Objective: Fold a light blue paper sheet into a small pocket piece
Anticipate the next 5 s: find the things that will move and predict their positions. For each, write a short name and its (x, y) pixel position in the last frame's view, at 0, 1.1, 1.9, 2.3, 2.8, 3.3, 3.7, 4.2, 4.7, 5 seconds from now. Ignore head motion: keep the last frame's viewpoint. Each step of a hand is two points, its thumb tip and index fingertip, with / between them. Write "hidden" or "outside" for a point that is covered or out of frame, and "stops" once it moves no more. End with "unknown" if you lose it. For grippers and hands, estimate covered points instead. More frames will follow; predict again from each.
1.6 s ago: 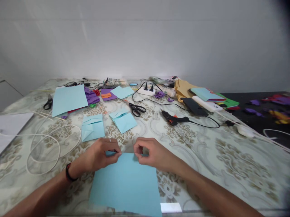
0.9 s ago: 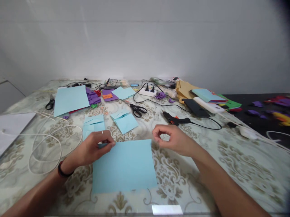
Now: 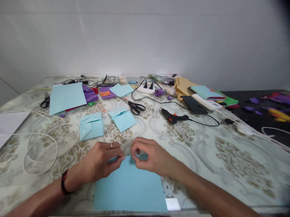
light blue paper sheet: (130, 186) (122, 172) (127, 177) (123, 163) (126, 145) (134, 135) (130, 134) (119, 155) (110, 174) (114, 164)
left hand: (122, 156)/(122, 162) (113, 145)/(114, 149) (108, 151)/(110, 154) (102, 143)/(104, 146) (102, 131)/(99, 136) (101, 132)/(99, 136) (97, 121)/(99, 118) (108, 128)/(119, 142) (112, 139)/(126, 136) (114, 140)/(106, 152)
right hand: (137, 157)/(136, 159) (137, 147)/(137, 149) (139, 147)/(138, 149) (146, 133)/(147, 136) (143, 130)/(147, 133) (151, 121)/(159, 126) (151, 123)/(157, 127) (147, 133)/(150, 139) (129, 147)/(138, 151) (132, 143)/(138, 145)

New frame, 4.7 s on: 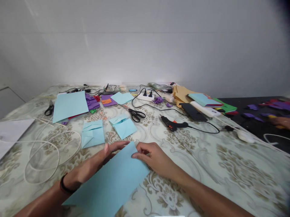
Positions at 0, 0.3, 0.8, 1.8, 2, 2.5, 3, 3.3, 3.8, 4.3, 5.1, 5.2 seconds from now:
light blue paper sheet: (111, 183) (116, 172) (114, 162) (115, 177) (122, 173) (131, 163) (120, 170) (121, 173) (121, 176) (124, 178) stops
left hand: (114, 146)/(128, 143) (116, 147)/(108, 159) (110, 138)/(102, 149) (108, 140)/(119, 133) (116, 148)/(122, 134) (107, 144)/(117, 136) (103, 135)/(104, 131) (113, 147)/(121, 139) (116, 149)/(123, 140) (121, 150)/(128, 139) (118, 148)/(124, 137) (118, 148)/(124, 137)
right hand: (131, 155)/(139, 159) (133, 150)/(139, 153) (139, 141)/(141, 138) (137, 152)/(136, 153) (140, 158)/(139, 159) (139, 143)/(138, 147) (143, 141)/(142, 144) (143, 144)/(141, 145) (149, 143)/(157, 151) (148, 142)/(152, 149) (148, 143)/(146, 142) (147, 144)/(146, 143)

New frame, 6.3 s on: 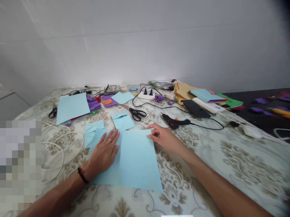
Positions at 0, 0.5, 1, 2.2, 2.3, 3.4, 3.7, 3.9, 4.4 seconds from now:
light blue paper sheet: (126, 159) (125, 158) (131, 160) (138, 162) (139, 162) (139, 161) (139, 159) stops
light blue half sheet of paper: hidden hidden hidden (101, 154) (101, 155) (101, 151) (102, 148) stops
left hand: (117, 146)/(121, 133) (117, 145)/(121, 133) (116, 146)/(121, 133) (117, 165)/(122, 147) (117, 167)/(122, 148) (115, 162)/(121, 144) (114, 168)/(120, 148) stops
right hand: (148, 135)/(146, 131) (149, 139)/(145, 133) (149, 140)/(146, 130) (152, 154)/(151, 151) (152, 157)/(151, 154) (152, 163)/(151, 159) (153, 163)/(151, 161) (153, 163)/(151, 161) (153, 170)/(151, 168)

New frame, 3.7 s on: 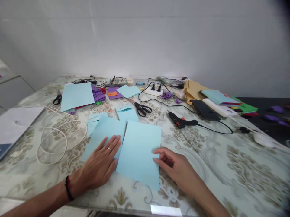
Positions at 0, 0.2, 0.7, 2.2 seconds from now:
left hand: (115, 159)/(123, 141) (115, 159)/(124, 141) (114, 159)/(124, 141) (114, 165)/(123, 145)
right hand: (155, 158)/(153, 156) (155, 158)/(153, 156) (154, 165)/(152, 163) (156, 166)/(154, 167)

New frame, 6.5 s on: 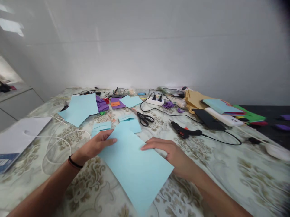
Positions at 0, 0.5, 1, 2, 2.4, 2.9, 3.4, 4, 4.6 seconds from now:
light blue paper sheet: (134, 164) (134, 159) (131, 165) (138, 153) (137, 156) (137, 158) (141, 161) (141, 162) (142, 166)
left hand: (120, 140)/(124, 137) (124, 141)/(128, 143) (129, 149)/(131, 155) (125, 142)/(125, 133) (124, 142)/(124, 135) (123, 142)/(124, 138) (125, 146)/(126, 141) (125, 145)/(126, 142) (126, 148)/(130, 144)
right hand: (148, 157)/(141, 152) (145, 172)/(145, 166) (134, 166)/(136, 155) (144, 147)/(142, 146) (143, 150)/(141, 148) (143, 150)/(141, 148) (144, 150)/(142, 148) (144, 150)/(143, 149) (146, 145)/(155, 156)

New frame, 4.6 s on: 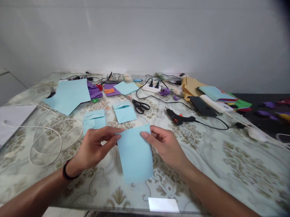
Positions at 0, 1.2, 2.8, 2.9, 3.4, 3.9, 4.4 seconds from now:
light blue paper sheet: (135, 153) (136, 156) (132, 141) (132, 141) (129, 134) (130, 131) (129, 129)
left hand: (119, 136)/(124, 132) (119, 134)/(123, 129) (121, 133)/(118, 139) (121, 133)/(118, 140) (121, 136)/(118, 141) (122, 139)/(116, 143) (122, 137)/(118, 141)

